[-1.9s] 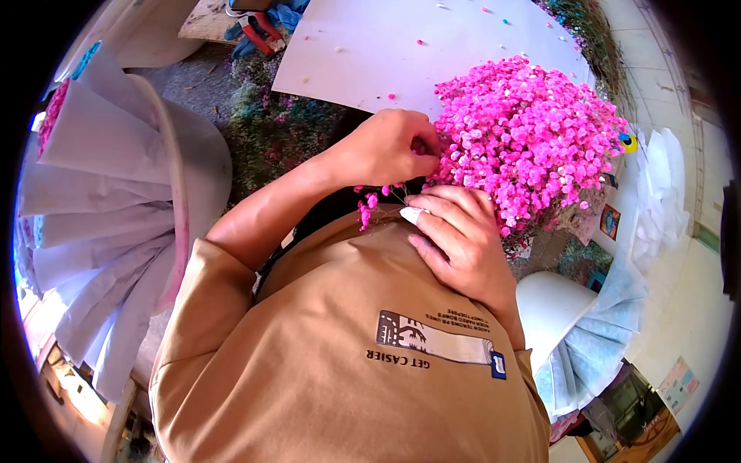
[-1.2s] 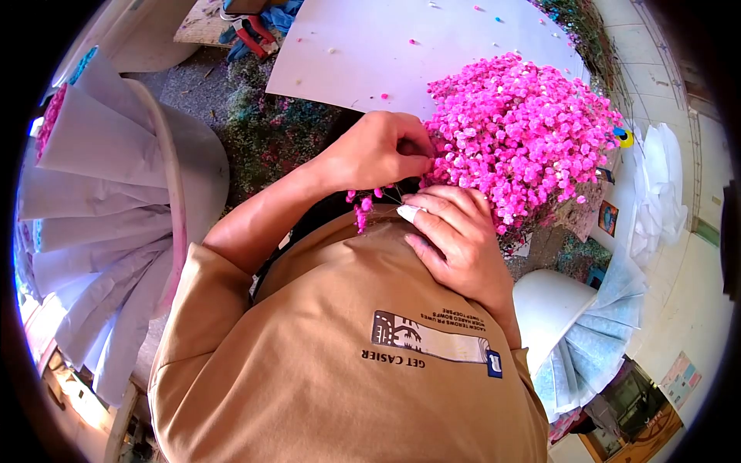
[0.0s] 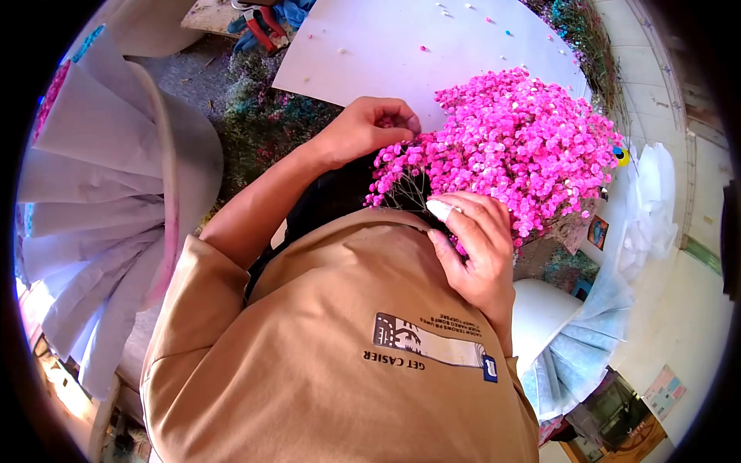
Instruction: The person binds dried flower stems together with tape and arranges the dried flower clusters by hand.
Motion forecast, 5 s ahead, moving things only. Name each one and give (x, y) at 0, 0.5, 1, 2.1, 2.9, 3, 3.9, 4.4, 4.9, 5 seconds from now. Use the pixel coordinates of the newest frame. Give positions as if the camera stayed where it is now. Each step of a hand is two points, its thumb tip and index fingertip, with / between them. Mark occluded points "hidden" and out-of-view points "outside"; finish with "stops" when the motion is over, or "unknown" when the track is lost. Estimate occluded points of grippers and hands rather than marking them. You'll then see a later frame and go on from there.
bunch of pink dried baby's breath flowers: (519, 153) (523, 149) (532, 144) (548, 162) (560, 173) (559, 171) (565, 175) (564, 174) stops
left hand: (410, 139)/(417, 133) (430, 157)/(446, 144) (484, 215)/(481, 199) (523, 282)/(535, 283) (516, 199)/(527, 186) (515, 195)/(525, 186) (526, 213)/(531, 200) (534, 185)/(539, 176) (557, 175)/(554, 169) (557, 186)/(558, 172)
right hand: (437, 231)/(438, 206) (495, 190)/(511, 164) (473, 232)/(520, 180) (542, 232)/(556, 213) (558, 249)/(582, 206) stops

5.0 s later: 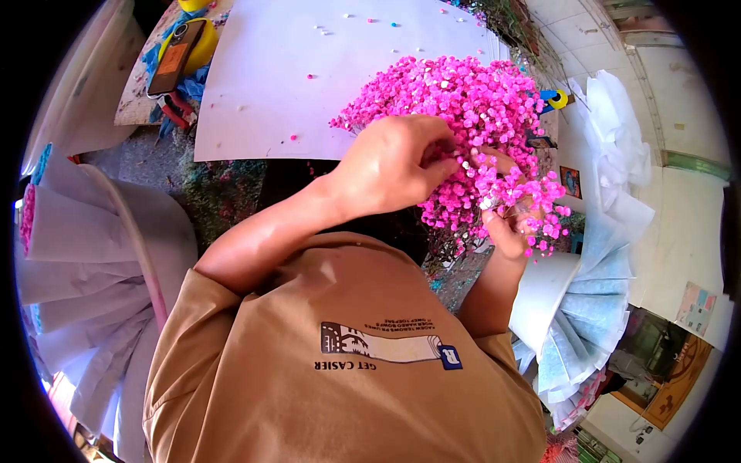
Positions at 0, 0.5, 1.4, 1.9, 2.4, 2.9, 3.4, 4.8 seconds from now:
left hand: (451, 158)/(451, 143) (453, 151)/(458, 136) (444, 141)/(446, 144) (432, 147)/(435, 137) (388, 142)/(398, 139) (403, 164)/(408, 152) (370, 117)/(381, 129) (370, 80)/(368, 86)

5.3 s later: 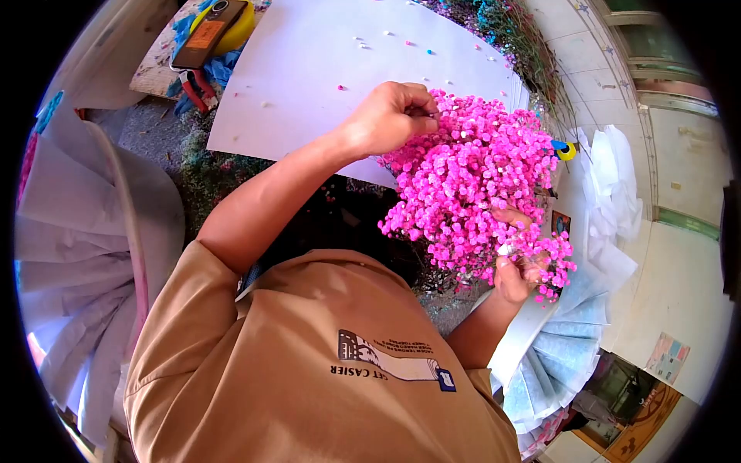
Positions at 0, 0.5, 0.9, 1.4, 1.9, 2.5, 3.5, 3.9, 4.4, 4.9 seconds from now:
left hand: (434, 127)/(435, 124) (450, 141)/(466, 135) (437, 145)/(450, 142) (436, 158)/(449, 153) (430, 159)/(431, 151) (398, 53)/(404, 66) (385, 145)/(390, 140) (394, 161)/(398, 147) (371, 143)/(370, 139) (364, 128)/(367, 133)
right hand: (500, 267)/(515, 225) (497, 265)/(509, 223) (497, 265)/(503, 222) (497, 266)/(503, 221) (495, 267)/(500, 223) stops

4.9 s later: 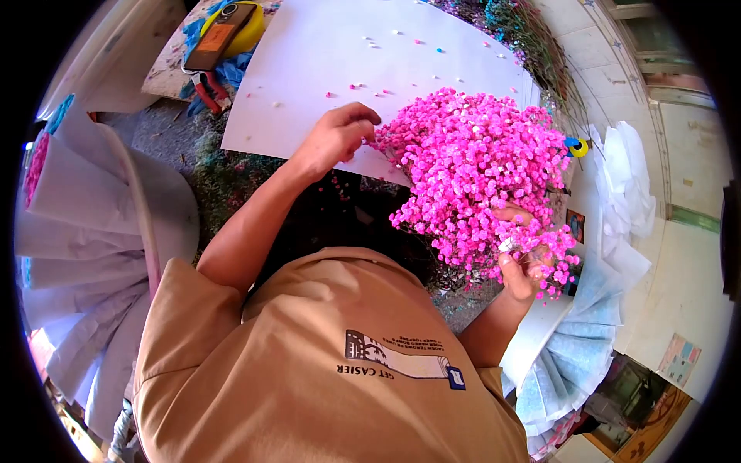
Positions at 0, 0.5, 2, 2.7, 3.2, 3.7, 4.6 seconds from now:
bunch of pink dried baby's breath flowers: (477, 174) hidden (493, 187) (492, 187) (495, 187) (496, 186) (494, 196)
left hand: (376, 126)/(379, 131) (393, 151)/(387, 152) (465, 167)/(479, 156) (480, 177)/(481, 167) (466, 161)/(471, 162) (455, 186)/(459, 171) (463, 207)/(466, 200)

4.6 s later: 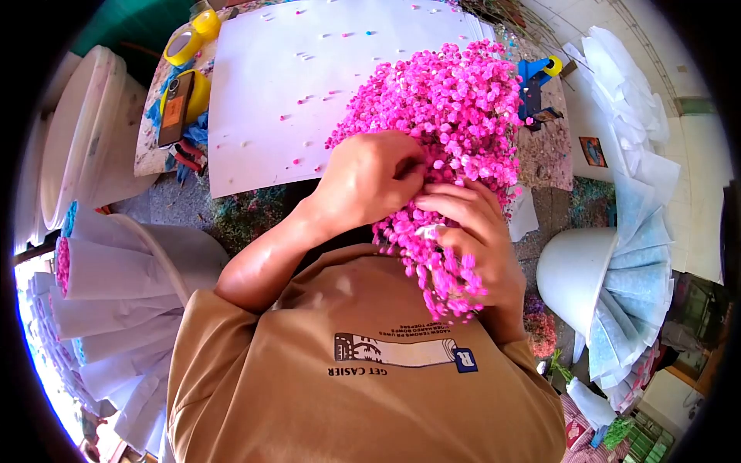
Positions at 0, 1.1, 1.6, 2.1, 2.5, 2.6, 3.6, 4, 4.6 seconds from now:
bunch of pink dried baby's breath flowers: (438, 145) (434, 139) (434, 135) (425, 138) (404, 140) (411, 137) (448, 143) (458, 140) (464, 145)
left hand: (414, 168)/(416, 160) (416, 172)/(414, 161) (395, 158)/(404, 155) (389, 194)/(387, 189) (339, 123)/(349, 138) (366, 139)/(377, 139) (478, 151)/(479, 135) (466, 122)/(459, 123) (458, 153)/(453, 136)
right hand: (433, 270)/(430, 231) (446, 201)/(451, 178) (429, 198)/(433, 184) (459, 190)/(463, 169) (400, 199)/(394, 168) (421, 191)/(417, 165) (488, 127)/(498, 123) (480, 142)/(492, 135) (460, 172)/(472, 161)

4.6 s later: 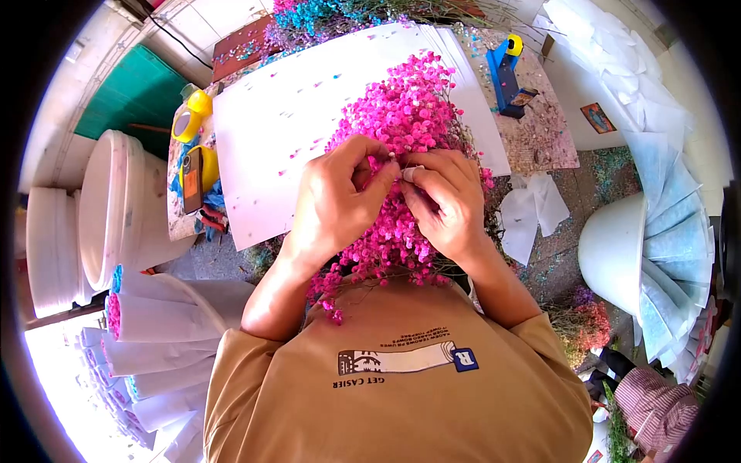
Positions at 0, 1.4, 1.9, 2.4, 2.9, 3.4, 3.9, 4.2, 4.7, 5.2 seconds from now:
bunch of pink dried baby's breath flowers: (399, 162) (397, 177) (433, 192) (407, 196) (379, 191) (394, 187) (396, 190) stops
left hand: (390, 172)/(384, 158) (335, 291)/(334, 266) (397, 264)/(399, 210) (367, 225)/(370, 201) (328, 232)/(333, 212) (365, 233)/(365, 214) (362, 248)/(360, 235) (366, 248)/(382, 243) (347, 221)/(356, 215) (375, 206)/(379, 206)
right hand: (411, 186)/(413, 174) (455, 128)/(465, 97) (483, 210)/(495, 155) (461, 205)/(462, 171) (411, 229)/(424, 171) (432, 242)/(424, 215) (424, 246)/(412, 217) (423, 247)/(412, 216) (419, 247)/(407, 218) (416, 248)/(404, 221)

